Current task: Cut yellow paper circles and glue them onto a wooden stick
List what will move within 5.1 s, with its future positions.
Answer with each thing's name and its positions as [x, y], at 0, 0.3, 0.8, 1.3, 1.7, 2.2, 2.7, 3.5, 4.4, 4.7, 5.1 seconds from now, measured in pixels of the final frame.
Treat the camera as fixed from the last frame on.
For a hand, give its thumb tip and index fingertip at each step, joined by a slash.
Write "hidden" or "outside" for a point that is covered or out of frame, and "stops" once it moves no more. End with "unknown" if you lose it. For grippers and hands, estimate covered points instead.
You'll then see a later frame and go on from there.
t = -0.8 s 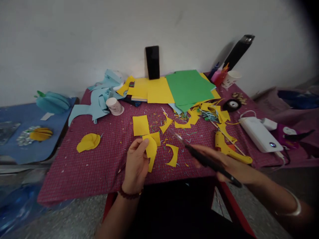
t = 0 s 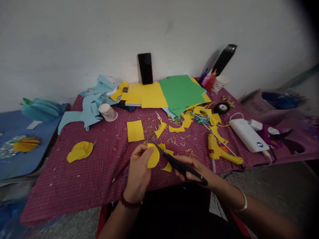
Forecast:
black-handled scissors: [174, 163] [175, 162] [176, 161] [176, 162] [179, 163] [180, 162] [183, 163] [184, 163] [183, 138] stops
yellow paper circle: [154, 156] [154, 157] [156, 156] [156, 156] [156, 157] [153, 159] [153, 161] [153, 163] [79, 153] [79, 150] [79, 150]
left hand: [154, 148]/[150, 153] [156, 149]/[151, 153] [158, 148]/[152, 153] [158, 148]/[153, 153] [159, 149]/[153, 153] [160, 151]/[152, 154] [159, 155]/[155, 155] [160, 159]/[163, 154] [82, 152]/[83, 151] [74, 143]/[75, 142] [123, 144]/[132, 138]
right hand: [185, 178]/[169, 159] [183, 178]/[169, 158] [185, 177]/[170, 159] [186, 175]/[172, 158] [186, 176]/[173, 161] [189, 175]/[175, 160] [191, 174]/[177, 161] [192, 176]/[177, 162] [187, 144]/[185, 133] [188, 145]/[187, 134] [188, 145]/[186, 137]

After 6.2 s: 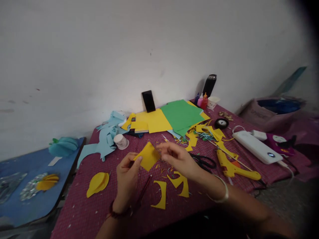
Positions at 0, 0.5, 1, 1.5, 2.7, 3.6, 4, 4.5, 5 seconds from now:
folded yellow paper piece: [148, 156] [151, 158] [160, 155] [158, 156] [151, 160] [157, 161] [145, 153] [157, 153] [155, 156]
small yellow paper rectangle: hidden hidden [142, 157] [138, 145] stops
left hand: [141, 157]/[140, 161] [144, 160]/[144, 161] [141, 159]/[140, 159] [141, 154]/[147, 159] [149, 161]/[148, 160] [155, 162]/[156, 157] [141, 156]/[143, 155] [116, 178]/[117, 170] [99, 185]/[98, 179]
right hand: [163, 163]/[157, 159] [159, 155]/[161, 157] [160, 149]/[162, 148] [161, 154]/[159, 154] [157, 158]/[159, 152] [156, 159]/[158, 157] [156, 158]/[157, 147] [158, 154]/[158, 153] [155, 158]/[157, 156]

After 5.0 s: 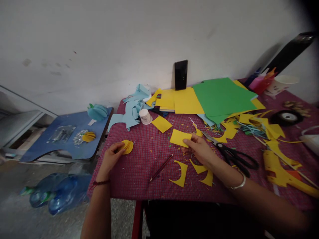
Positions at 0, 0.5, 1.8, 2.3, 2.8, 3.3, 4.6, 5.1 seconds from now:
yellow paper circle: [127, 147] [126, 147] [176, 136] [181, 138] [180, 139] [182, 139] [181, 140] [180, 142]
folded yellow paper piece: [180, 138] [180, 138] [185, 132] [179, 135] [178, 138] stops
left hand: [126, 149]/[124, 145] [123, 147]/[124, 145] [171, 141]/[171, 134] [173, 141]/[171, 143] [174, 143]/[171, 146] [169, 136]/[170, 136] [177, 140]/[181, 149] [173, 138]/[180, 149]
right hand: [182, 140]/[183, 138] [182, 141]/[184, 139] [186, 135]/[188, 134] [182, 138]/[184, 140] [186, 136]/[186, 133] [186, 137]/[188, 142] stops

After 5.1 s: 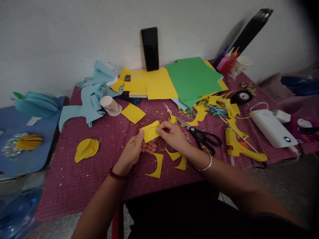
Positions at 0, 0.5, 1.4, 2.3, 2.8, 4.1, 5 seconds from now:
black-handled scissors: [199, 135] [199, 135] [199, 135] [199, 135] [199, 135] hidden [182, 154]
folded yellow paper piece: [150, 131] [150, 132] [150, 132] [147, 136] [149, 131] [137, 120] [158, 122]
left hand: [144, 130]/[154, 140] [144, 130]/[154, 136] [151, 135]/[153, 140] [146, 140]/[149, 147] [153, 136]/[150, 136] [137, 129]/[137, 134] [159, 128]/[158, 127]
right hand: [158, 129]/[161, 133] [157, 131]/[160, 134] [157, 129]/[159, 128] [151, 143]/[150, 142] [153, 139]/[154, 140] unknown

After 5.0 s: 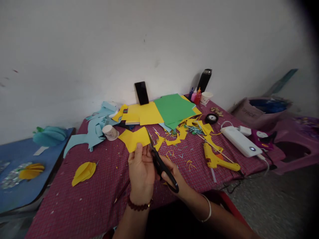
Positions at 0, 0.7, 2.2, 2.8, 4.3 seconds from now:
black-handled scissors: [159, 162] [157, 162] [160, 164] [172, 171] [180, 177]
folded yellow paper piece: [139, 139] [138, 139] [138, 140] [146, 145] [160, 161]
left hand: [140, 143]/[140, 142] [140, 142]/[139, 142] [141, 143]/[138, 143] [148, 148]/[145, 149] [163, 163]/[162, 160]
right hand: [162, 176]/[154, 156] [161, 174]/[153, 157] [165, 175]/[156, 161] [178, 182]/[168, 167] [191, 189]/[174, 177]

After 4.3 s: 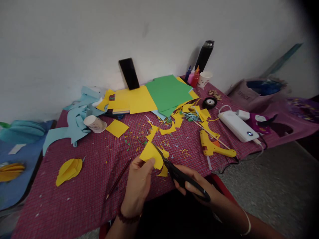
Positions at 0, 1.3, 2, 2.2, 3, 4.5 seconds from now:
black-handled scissors: [175, 172] [165, 154] [112, 152] [115, 150] [132, 149] [156, 156]
folded yellow paper piece: [152, 155] [134, 138] [77, 151] [83, 148] [99, 148] [126, 166]
left hand: [157, 157]/[154, 154] [139, 141]/[135, 135] [82, 151]/[78, 145] [87, 149]/[82, 142] [101, 149]/[103, 141] [128, 170]/[132, 166]
right hand: [187, 186]/[168, 171] [175, 168]/[158, 155] [115, 162]/[109, 153] [118, 160]/[112, 150] [139, 158]/[129, 148] [163, 167]/[149, 156]

